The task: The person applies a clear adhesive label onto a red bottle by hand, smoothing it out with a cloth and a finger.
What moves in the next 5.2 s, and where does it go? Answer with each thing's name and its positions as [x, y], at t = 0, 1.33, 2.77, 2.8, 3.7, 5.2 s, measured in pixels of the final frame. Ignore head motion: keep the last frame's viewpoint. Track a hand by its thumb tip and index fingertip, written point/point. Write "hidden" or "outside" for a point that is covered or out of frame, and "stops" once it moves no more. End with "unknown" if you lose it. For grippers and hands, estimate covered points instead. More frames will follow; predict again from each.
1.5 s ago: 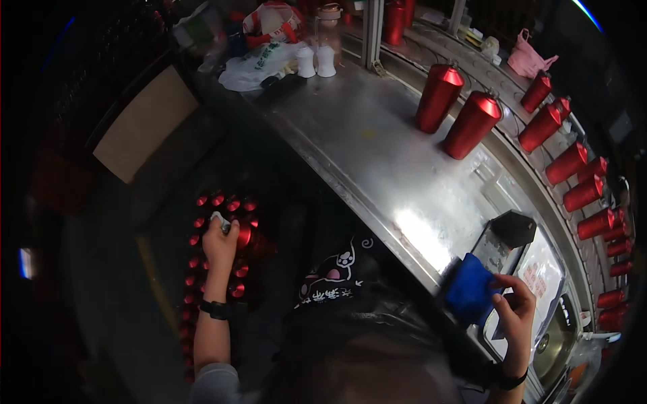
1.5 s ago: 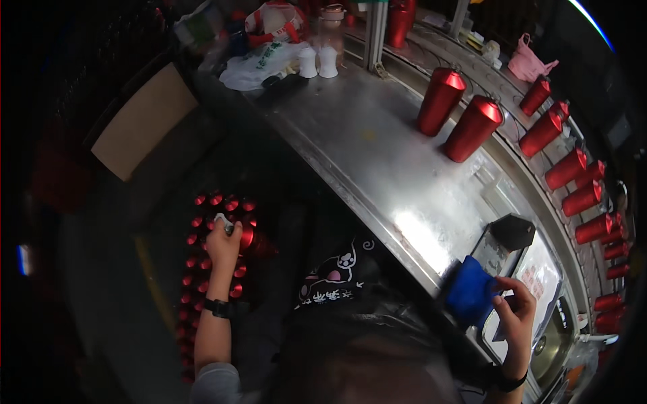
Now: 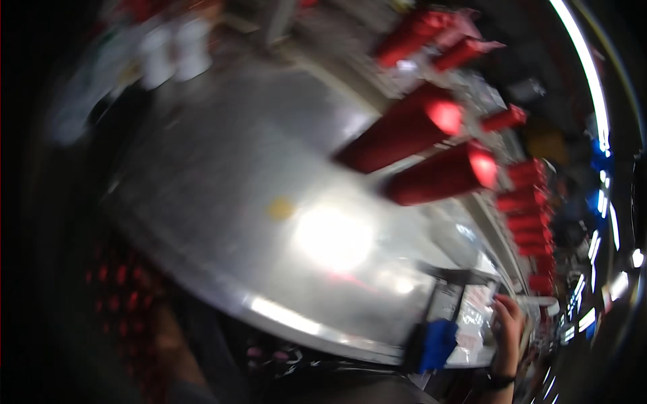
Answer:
red bottle: [399, 131] [399, 131] [413, 187] [415, 202] [416, 301] [359, 255]
dark blue squeegee card: hidden [477, 338] hidden hidden [454, 335] [466, 188]
right hand: [498, 304]/[498, 298] [493, 316]/[492, 308] [473, 333]/[474, 320] [469, 334]/[472, 319] [434, 362]/[463, 322] [471, 154]/[497, 141]

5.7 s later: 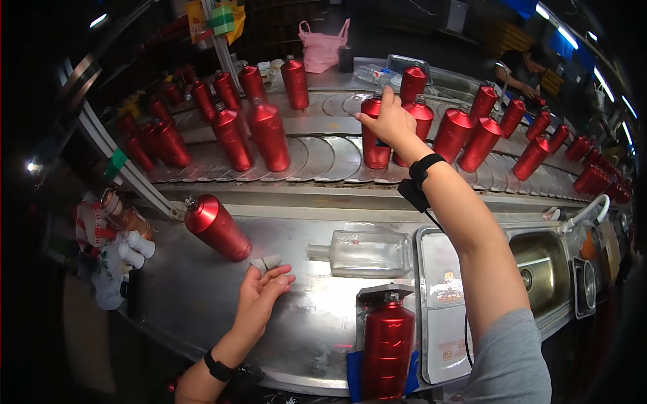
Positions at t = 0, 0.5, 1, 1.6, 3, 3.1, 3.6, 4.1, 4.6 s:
red bottle: [269, 136] [299, 135] [335, 136] [362, 137] [177, 268] [177, 265] [171, 259] stops
red bottle: [375, 134] [400, 137] [418, 139] [428, 144] [194, 287] [196, 280] [161, 265] stops
dark blue squeegee card: [383, 142] [411, 150] [436, 151] [444, 170] [211, 301] [214, 302] [268, 332] [422, 398] [365, 372]
left hand: [281, 278]/[277, 260] [306, 117]/[279, 106] [346, 107]/[331, 106] [374, 112]/[361, 108] [150, 254]/[150, 251] [149, 254]/[149, 252] [145, 258]/[138, 249] unknown
right hand: [359, 116]/[389, 93] [397, 124]/[420, 110] [421, 131]/[441, 109] [434, 149]/[450, 121] [181, 295]/[182, 257] [185, 292]/[186, 255] [219, 317]/[218, 268] [376, 369]/[368, 321] [308, 340]/[285, 282]

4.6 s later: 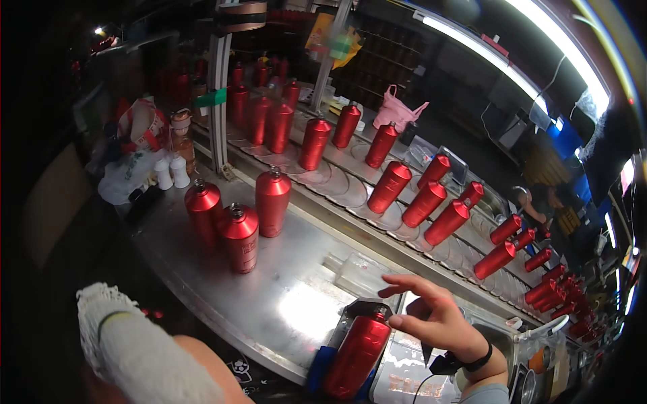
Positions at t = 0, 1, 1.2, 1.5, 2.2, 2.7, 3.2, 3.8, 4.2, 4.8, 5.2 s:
red bottle: [358, 356] [358, 356] [358, 356] [358, 356] [358, 356] [268, 315] [269, 325] [267, 329] [262, 324] [250, 304] [240, 281]
clear label with gold print: hidden hidden hidden hidden [393, 318] [393, 318] [387, 314] [396, 310] [391, 303] [383, 283] [401, 330]
dark blue squeegee card: [427, 350] [326, 403] [341, 387] hidden hidden hidden [388, 355] [398, 335] [402, 315] [392, 302] [407, 352]
right hand: [392, 323]/[388, 278] [313, 362]/[334, 334] [330, 342]/[352, 312] [348, 364]/[368, 341] [360, 386]/[380, 377] [387, 368]/[401, 359] [383, 332]/[384, 318] [388, 315]/[400, 303] [396, 295]/[404, 285] [392, 281]/[398, 282] [407, 330]/[412, 335]

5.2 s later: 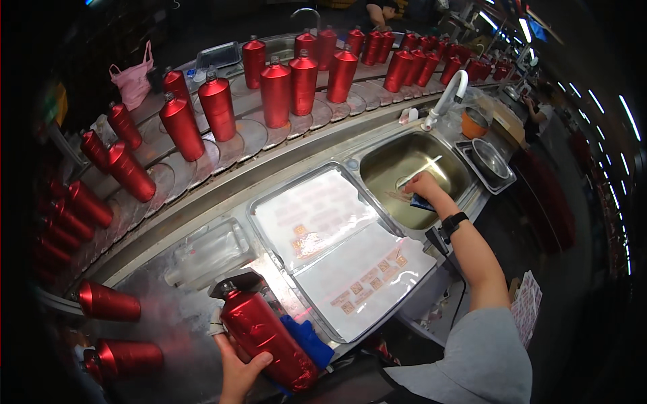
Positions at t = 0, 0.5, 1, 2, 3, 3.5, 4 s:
red bottle: [267, 338] [246, 347] [236, 358] [200, 366] [142, 377] [133, 376] [121, 380]
clear label with gold print: [400, 194] [384, 200] [249, 362] [179, 362] [141, 367] [132, 366] [121, 371]
dark blue squeegee card: [422, 203] [406, 211] hidden hidden hidden hidden hidden
left hand: [270, 356]/[225, 308] [249, 355]/[209, 314] [231, 352]/[200, 315] [212, 365]/[191, 338] [141, 367]/[139, 342] [135, 368]/[132, 343] [124, 370]/[121, 347]
right hand: [401, 189]/[408, 188] [390, 191]/[395, 188] [294, 343]/[294, 336] [189, 343]/[188, 336] [160, 371]/[158, 339] [145, 371]/[144, 338] [131, 372]/[129, 345]

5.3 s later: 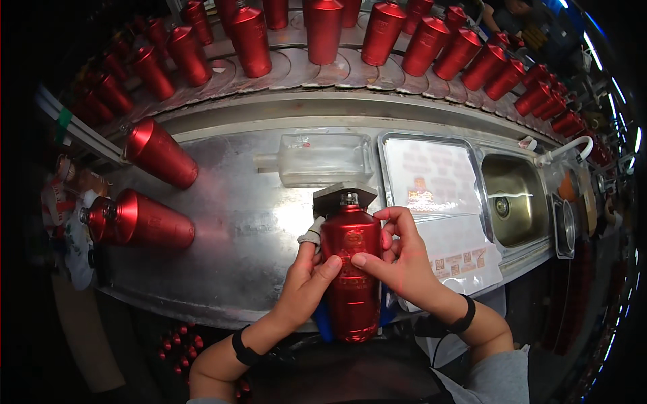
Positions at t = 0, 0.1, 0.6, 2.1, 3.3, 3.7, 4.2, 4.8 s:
red bottle: [351, 271] [348, 269] [348, 267] [343, 263] [342, 261] [343, 259] [338, 258] [334, 256]
clear label with gold print: [352, 257] [349, 255] [349, 254] [344, 249] [342, 247] [343, 245] [339, 248] [335, 247]
left hand: [336, 257]/[326, 221] [337, 257]/[327, 221] [336, 257]/[326, 223] [336, 258]/[325, 225] [331, 219]/[329, 199] [335, 217]/[331, 197] [322, 245]/[307, 216] [333, 275]/[312, 222]
right hand: [358, 258]/[377, 220] [354, 254]/[374, 218] [355, 243]/[373, 214] [346, 228]/[367, 211] [355, 218]/[361, 208] [349, 223]/[363, 207] [364, 239]/[366, 217] [354, 267]/[362, 226]

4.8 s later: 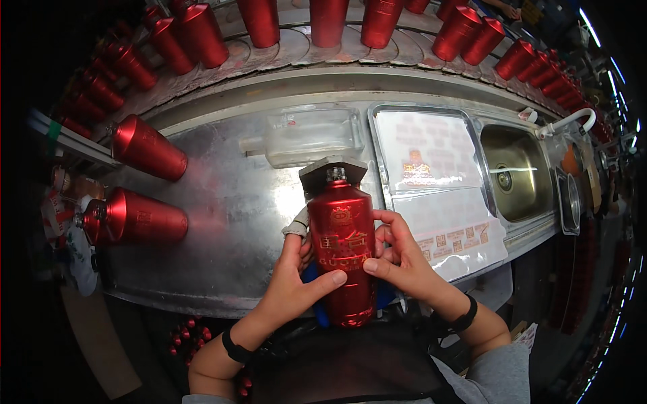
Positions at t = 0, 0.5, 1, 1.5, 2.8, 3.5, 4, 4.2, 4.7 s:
left hand: [343, 274]/[316, 214] [343, 265]/[320, 215] [331, 258]/[315, 208] [334, 234]/[313, 192] [340, 233]/[298, 184] [345, 238]/[298, 183] [333, 230]/[297, 182] [315, 225]/[292, 182] [314, 223]/[295, 185]
right hand: [365, 262]/[371, 215] [357, 257]/[369, 213] [356, 258]/[370, 212] [357, 235]/[371, 199] [353, 228]/[361, 199] [355, 229]/[361, 197] [341, 236]/[358, 202] [342, 235]/[359, 199] [343, 229]/[359, 199]

